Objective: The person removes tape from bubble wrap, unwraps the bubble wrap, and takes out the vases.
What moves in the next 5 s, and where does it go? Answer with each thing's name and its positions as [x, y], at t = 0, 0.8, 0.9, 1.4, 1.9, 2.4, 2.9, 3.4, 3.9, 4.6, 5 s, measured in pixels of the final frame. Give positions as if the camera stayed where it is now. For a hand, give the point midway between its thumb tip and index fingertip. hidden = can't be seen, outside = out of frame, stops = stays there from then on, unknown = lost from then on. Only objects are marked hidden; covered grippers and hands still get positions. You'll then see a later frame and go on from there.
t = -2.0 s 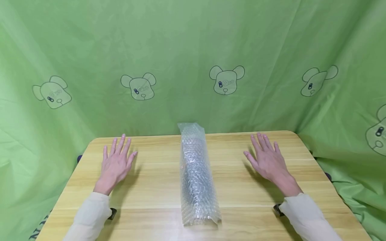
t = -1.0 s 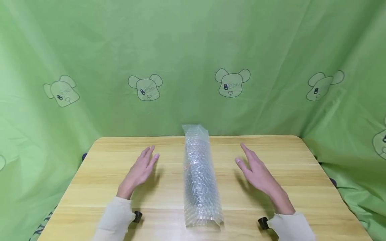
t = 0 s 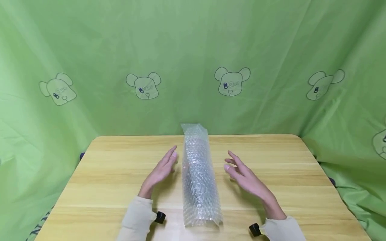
small piece of clear tape: hidden hidden hidden hidden [189, 166] [200, 165] stops
left hand: [185, 148] [191, 155] [192, 156] [196, 158] [197, 158] [201, 159] [201, 158] [202, 160] [204, 163] stops
right hand: [235, 157] [220, 170] [219, 170] [218, 170] [217, 174] [227, 171] [224, 170] [223, 172] [226, 169] [220, 161] [210, 164]

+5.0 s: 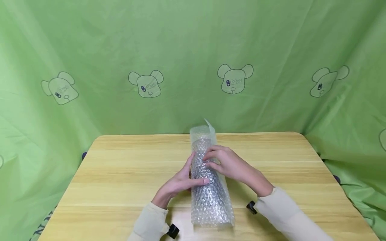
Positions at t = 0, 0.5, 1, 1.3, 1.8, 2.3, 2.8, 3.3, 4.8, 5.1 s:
clear bubble wrap sheet: [209, 175] [208, 175] [208, 175] [207, 174] [207, 175] [208, 175] [213, 175] [217, 175] hidden [218, 177]
small piece of clear tape: [206, 163] [203, 163] [203, 163] [205, 162] [210, 163] [217, 164] [231, 163] [244, 166] hidden hidden
right hand: [213, 162] [212, 166] [213, 166] [214, 163] [220, 164] [228, 164] [240, 163] [253, 165] [241, 171] [241, 174]

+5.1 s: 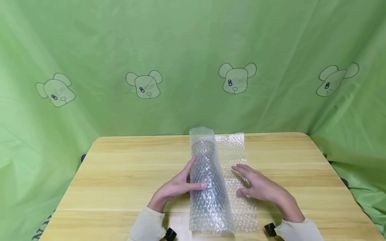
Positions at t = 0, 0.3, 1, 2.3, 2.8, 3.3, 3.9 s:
clear bubble wrap sheet: [220, 181] [220, 181] [221, 181] [217, 182] [217, 182] [217, 180] [208, 181]
right hand: [244, 178] [241, 184] [243, 188] stops

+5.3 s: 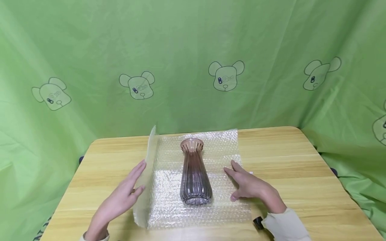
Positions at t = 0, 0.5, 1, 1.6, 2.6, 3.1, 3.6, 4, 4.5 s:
left hand: [156, 173] [139, 178] [142, 190] [161, 179] [167, 179] [188, 160] [198, 159] [204, 159] [201, 159]

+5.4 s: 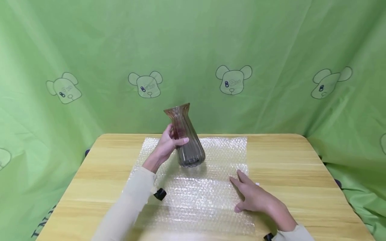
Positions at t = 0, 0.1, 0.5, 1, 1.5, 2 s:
clear bubble wrap sheet: [192, 183] [193, 183] [193, 187] [195, 190] stops
ribbed pink and gray glass vase: [185, 135] [186, 131] [189, 124] [193, 121] [197, 122] [197, 124]
small piece of clear tape: [258, 184] [257, 184] [260, 188] [264, 193] stops
left hand: [193, 130] [193, 127] [196, 121] [200, 119] [204, 120] [206, 122]
right hand: [241, 192] [241, 192] [243, 197] [247, 202] stops

